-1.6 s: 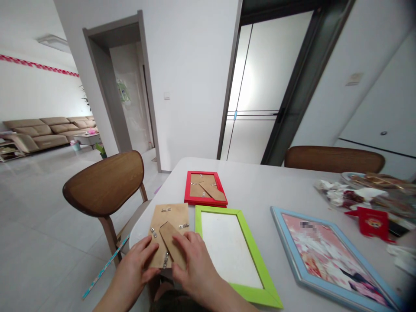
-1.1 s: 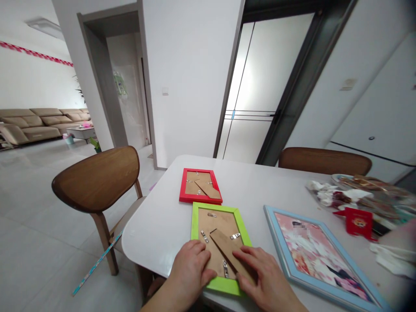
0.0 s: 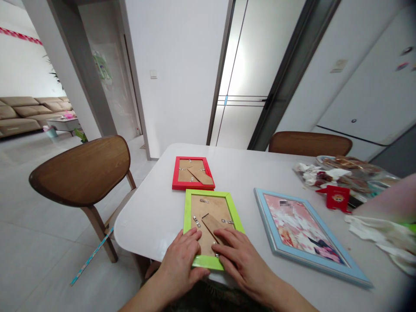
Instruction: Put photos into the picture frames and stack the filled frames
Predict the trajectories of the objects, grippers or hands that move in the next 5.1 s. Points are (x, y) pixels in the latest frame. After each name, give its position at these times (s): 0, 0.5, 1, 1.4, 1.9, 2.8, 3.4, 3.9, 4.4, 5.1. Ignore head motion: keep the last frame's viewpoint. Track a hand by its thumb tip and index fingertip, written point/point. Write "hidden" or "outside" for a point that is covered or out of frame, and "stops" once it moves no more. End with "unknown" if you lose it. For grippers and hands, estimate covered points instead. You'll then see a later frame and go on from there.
green picture frame: (213, 227) (211, 228) (211, 229) (210, 228) (213, 231) (235, 213) (310, 223) (316, 228) (302, 227) (302, 227)
brown backing board of the green frame: (213, 225) (211, 226) (210, 215) (209, 215) (208, 230) (235, 209) hidden hidden hidden hidden
red picture frame: (193, 172) (193, 172) (193, 172) (193, 172) (193, 172) (193, 172) (193, 172) (194, 170) (203, 183) (206, 235)
brown backing board of a red frame: (193, 172) (193, 172) (193, 172) (193, 172) (193, 172) (193, 172) (193, 172) (194, 169) (202, 182) hidden
left hand: (207, 276)/(203, 257) (203, 276)/(199, 257) (204, 276)/(199, 257) (203, 275)/(199, 257) (201, 276)/(200, 255) (244, 258)/(235, 252) (292, 250)/(282, 217) (201, 197)/(200, 179) (198, 196)/(193, 182) (183, 222)/(178, 201)
right hand: (223, 254)/(212, 246) (211, 252)/(209, 256) (201, 226)/(196, 225) (196, 226)/(194, 226) (203, 197)/(205, 201) (241, 230)/(225, 225) (340, 227)/(333, 216) (265, 199)/(262, 191) (222, 179)/(219, 179) (181, 278)/(175, 255)

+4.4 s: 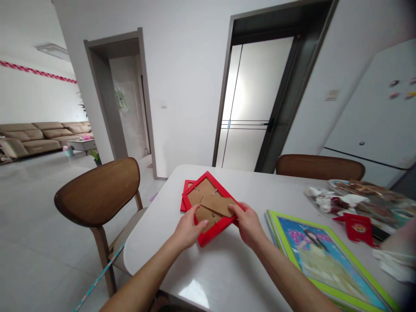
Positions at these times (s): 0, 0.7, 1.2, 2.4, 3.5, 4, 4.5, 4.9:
red picture frame: (212, 206) (217, 264) (216, 264) (224, 265) (219, 259) (217, 256) stops
brown backing board of a red frame: (211, 205) hidden hidden (224, 261) (218, 256) (214, 248) (214, 253) (212, 247)
left hand: (207, 220)/(202, 206) (193, 247)/(188, 224) (186, 292)/(182, 266) (216, 306)/(222, 275) (196, 255)/(194, 233) (194, 249)/(193, 227) stops
right hand: (230, 204)/(228, 203) outside/(186, 285) outside/(207, 294) (268, 301)/(263, 294) (200, 243)/(200, 247) (220, 281)/(214, 282) (211, 222)/(208, 221) (216, 250)/(216, 237)

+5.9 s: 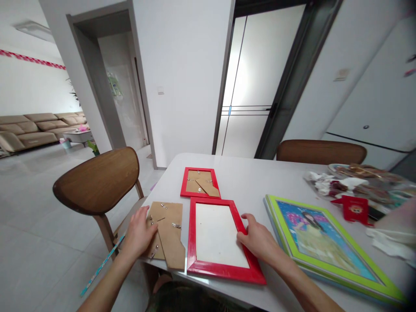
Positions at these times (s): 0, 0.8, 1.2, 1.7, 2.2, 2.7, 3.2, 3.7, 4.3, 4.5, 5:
brown backing board of a red frame: (164, 232) (154, 228) (154, 228) (154, 228) (154, 228) (154, 228) (154, 228) (160, 230) (196, 231) (220, 233) (225, 226)
wedding photo of a couple in red dress and dark suit: (218, 234) (219, 227) (185, 226) (191, 231) (188, 208) (233, 237) (224, 232) (221, 228) (228, 219) hidden hidden
left hand: (159, 224)/(155, 209) (238, 269)/(232, 231) (168, 240)/(162, 222) (179, 263)/(186, 235) (184, 228)/(185, 211) (203, 258)/(200, 231) (207, 282)/(211, 250) (145, 267)/(150, 235) (189, 263)/(190, 242) (218, 270)/(219, 250) (222, 281)/(219, 254)
right hand: (244, 231)/(242, 215) (238, 224)/(240, 206) (244, 229)/(244, 217) (224, 229)/(222, 217) (210, 215)/(207, 210) (245, 225)/(235, 213) (234, 219)/(231, 215) (198, 237)/(198, 224) (222, 264)/(212, 240) (250, 268)/(239, 247) (242, 253)/(236, 237)

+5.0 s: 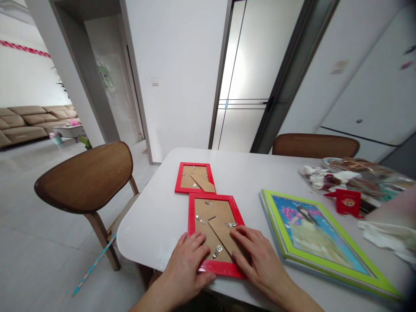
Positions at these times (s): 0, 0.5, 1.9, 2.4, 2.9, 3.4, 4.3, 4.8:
red picture frame: (218, 232) (218, 232) (217, 235) (218, 236) (220, 241) (276, 223) (290, 214) (290, 211)
brown backing board of a red frame: (218, 230) (215, 228) (211, 229) (211, 235) (223, 254) hidden hidden hidden
red picture frame: (195, 178) (195, 178) (195, 178) (195, 178) (195, 178) (195, 178) (195, 178) (197, 197)
brown backing board of a red frame: (195, 178) (195, 178) (195, 178) (195, 178) (195, 178) (195, 178) (195, 178) (196, 197)
left hand: (215, 280)/(212, 252) (214, 279)/(210, 254) (211, 282)/(207, 260) (210, 282)/(206, 260) (214, 286)/(212, 267) (304, 275)/(258, 226) (253, 233)/(252, 206) (214, 246)/(204, 215)
right hand: (237, 251)/(231, 234) (235, 232)/(231, 225) (202, 226)/(196, 225) (210, 200)/(211, 202) (250, 203)/(245, 201) (280, 230)/(255, 217) (312, 209)/(313, 204) (227, 214)/(228, 201)

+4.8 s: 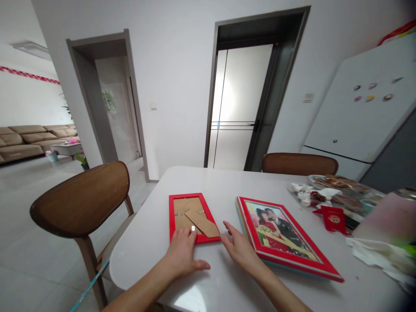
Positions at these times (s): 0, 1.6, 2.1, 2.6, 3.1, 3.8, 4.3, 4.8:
red picture frame: (192, 218) (207, 264) (205, 257) (211, 267) (212, 271) (209, 268) (210, 267) (210, 263)
brown backing board of a red frame: (192, 217) (214, 267) (213, 254) (219, 263) (210, 269) (205, 264) (205, 256) (144, 256)
right hand: (221, 234)/(222, 221) (230, 248)/(225, 250) (194, 257)/(194, 259) (222, 297)/(210, 286) (205, 244)/(202, 241) (222, 259)/(221, 245) (217, 267)/(212, 253) (234, 263)/(229, 245)

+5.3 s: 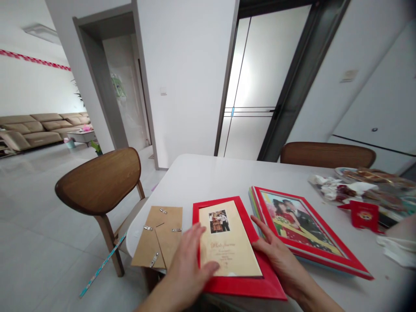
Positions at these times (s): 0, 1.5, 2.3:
purple photo with cream printed backing sheet: (226, 239) (181, 225) (222, 234)
left hand: (206, 258)/(201, 227) (179, 254)/(187, 226) (213, 280)/(214, 246)
right hand: (249, 237)/(252, 217) (195, 225)/(200, 205) (231, 221)/(224, 209)

